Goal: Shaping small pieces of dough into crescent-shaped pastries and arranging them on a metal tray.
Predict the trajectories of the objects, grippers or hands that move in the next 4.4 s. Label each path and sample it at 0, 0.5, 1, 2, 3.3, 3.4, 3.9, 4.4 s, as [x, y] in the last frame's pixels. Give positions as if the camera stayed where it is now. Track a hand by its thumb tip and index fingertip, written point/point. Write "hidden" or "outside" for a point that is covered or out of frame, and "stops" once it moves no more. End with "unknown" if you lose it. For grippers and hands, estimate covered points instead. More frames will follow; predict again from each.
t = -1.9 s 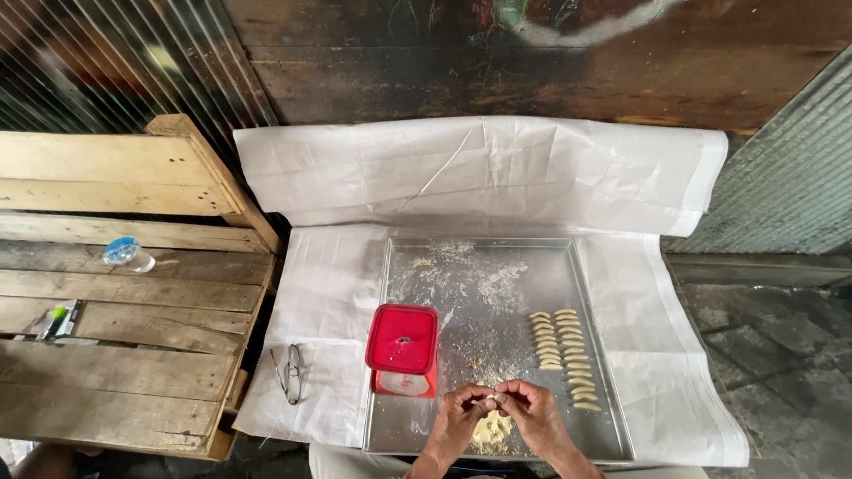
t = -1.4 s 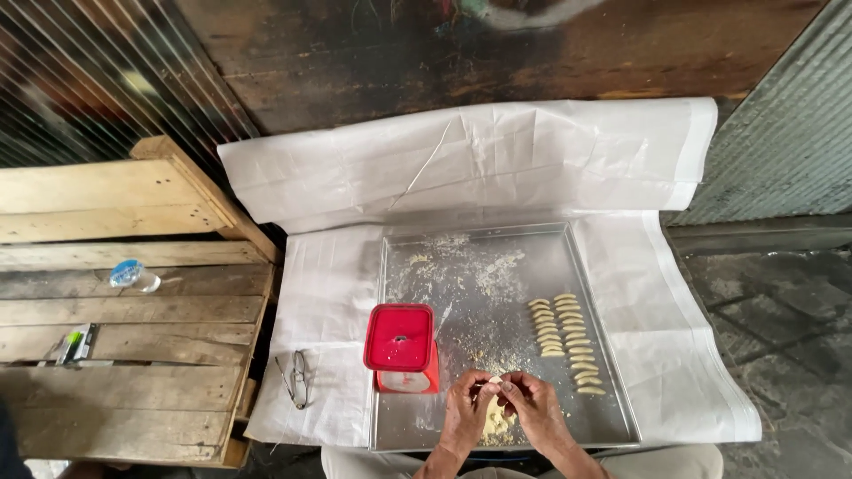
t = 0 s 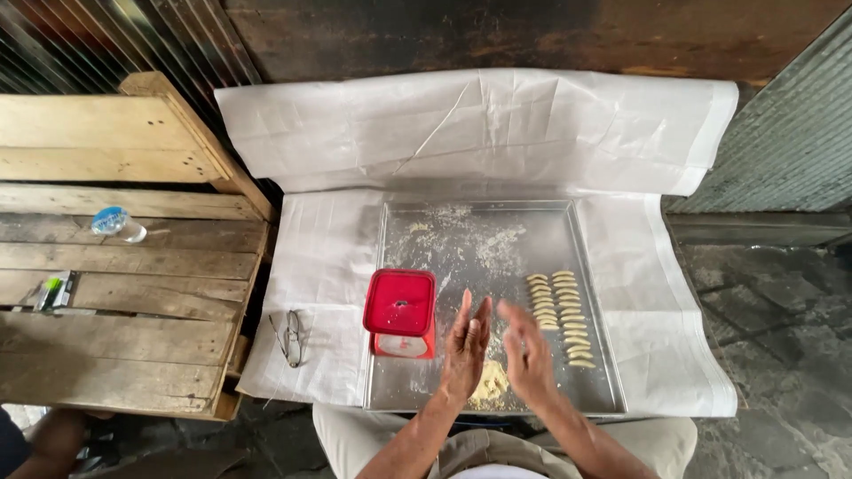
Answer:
crescent-shaped dough piece: hidden hidden hidden [481, 309] [515, 323] [514, 322] [518, 349] [521, 345]
left hand: [476, 325]/[465, 294] [433, 333]/[444, 266] [432, 256]/[484, 220] [426, 268]/[469, 236] [509, 328]/[510, 318] [509, 327]/[510, 319] [519, 352]/[519, 338] [523, 350]/[522, 333]
right hand: [508, 330]/[501, 305] [449, 287]/[473, 238] [442, 256]/[478, 203] [506, 283]/[498, 250] [521, 326]/[520, 323] [522, 327]/[518, 324] [532, 355]/[528, 349] [533, 350]/[528, 344]

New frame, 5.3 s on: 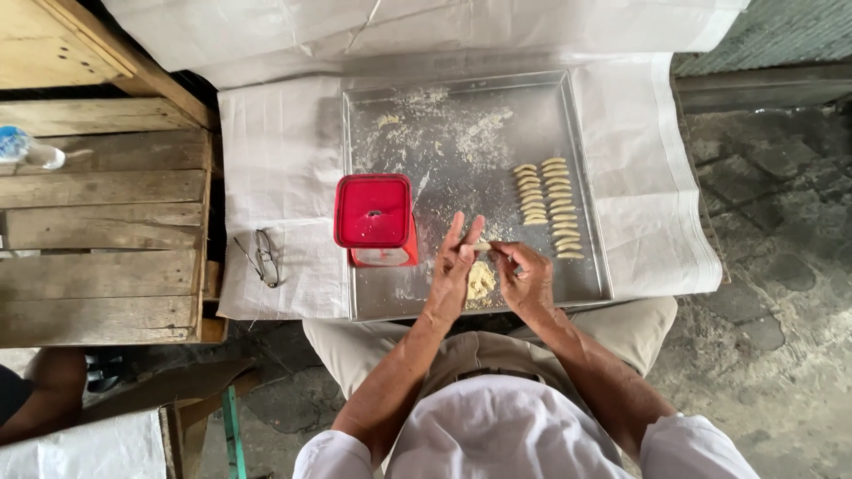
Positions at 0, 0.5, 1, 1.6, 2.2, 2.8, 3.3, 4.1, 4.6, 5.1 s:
crescent-shaped dough piece: [479, 246] hidden hidden [476, 201] [522, 210] [530, 221] [534, 227] stops
left hand: [468, 244]/[463, 214] [462, 235]/[459, 185] [428, 186]/[458, 119] [416, 173]/[467, 130] [516, 212]/[517, 206] [503, 234]/[504, 226] [463, 262]/[467, 257] [463, 293]/[462, 263] [468, 293]/[461, 266] [470, 290]/[465, 267]
right hand: [494, 252]/[491, 247] [475, 246]/[475, 208] [430, 202]/[455, 138] [485, 214]/[488, 197] [527, 213]/[523, 211] [566, 219]/[564, 220] [547, 230]/[546, 226] [509, 282]/[501, 262] [481, 278]/[474, 267] [467, 278]/[471, 275]

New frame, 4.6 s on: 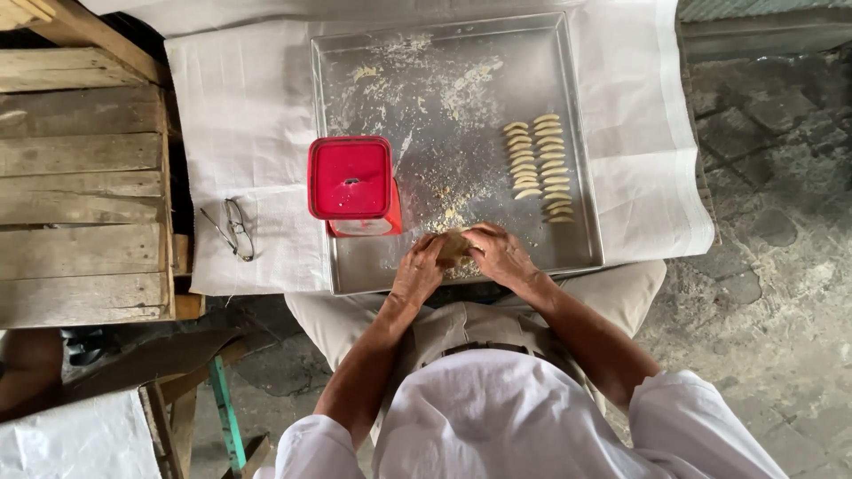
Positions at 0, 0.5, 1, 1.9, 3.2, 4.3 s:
small dough piece: hidden hidden [482, 223] [467, 238] [424, 231] [369, 195]
left hand: [456, 263]/[448, 235] [458, 260]/[453, 237] [469, 251]/[453, 221] [461, 238]/[464, 227] [426, 236]/[426, 222] [368, 204]/[361, 203]
right hand: [470, 247]/[462, 237] [455, 248]/[459, 244] [483, 223]/[482, 212] [464, 246]/[473, 219] [458, 241]/[455, 239] [493, 230]/[489, 235]

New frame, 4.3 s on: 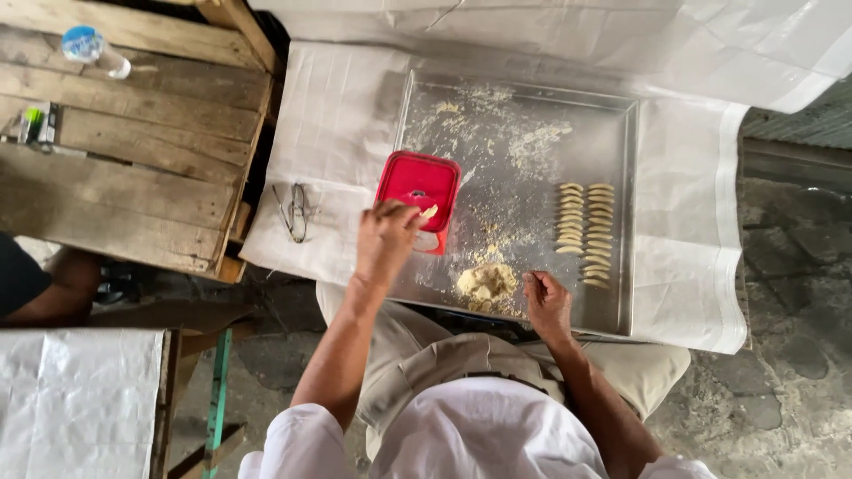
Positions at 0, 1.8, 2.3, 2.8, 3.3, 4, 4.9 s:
small dough piece: [429, 212] hidden hidden [506, 268] [513, 268] stops

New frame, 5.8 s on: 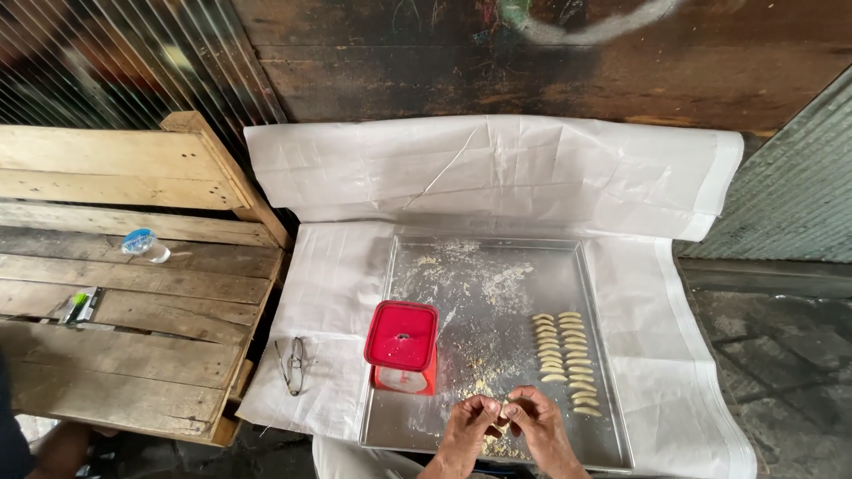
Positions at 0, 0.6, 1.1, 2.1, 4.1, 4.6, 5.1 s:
small dough piece: [502, 406] [498, 402] [498, 401] [500, 399] hidden [494, 400] [482, 400]
left hand: [499, 403]/[502, 417] [496, 403]/[502, 395] [493, 404]/[499, 403] [498, 402]/[502, 390] unknown
right hand: [506, 409]/[506, 402] [497, 405]/[490, 410] [501, 401]/[493, 401] [500, 404]/[492, 412] unknown

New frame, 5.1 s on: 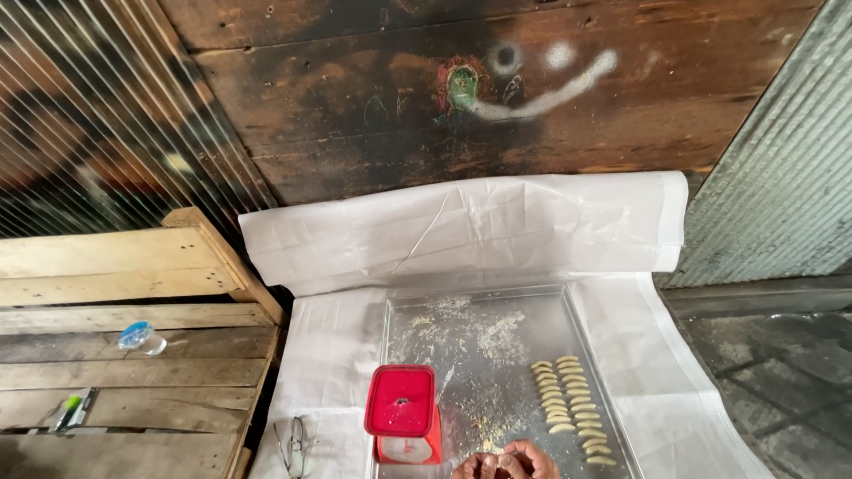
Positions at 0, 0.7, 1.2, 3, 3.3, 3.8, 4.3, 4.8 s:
small dough piece: [498, 462] [502, 457] [499, 461] hidden [500, 453] [503, 446] [515, 451] [515, 454]
left hand: [483, 453]/[491, 457] [501, 452]/[507, 450] [509, 465]/[500, 453] [504, 467]/[510, 453] [497, 455]/[500, 456] [502, 449]/[496, 432] [516, 453]/[516, 444] [508, 459]/[509, 449]
right hand: [500, 455]/[501, 454] [507, 456]/[501, 456] [502, 459]/[495, 457] [513, 464]/[506, 462] [503, 455]/[498, 456] [510, 452]/[501, 447] [519, 456]/[505, 451] [519, 460]/[510, 453]

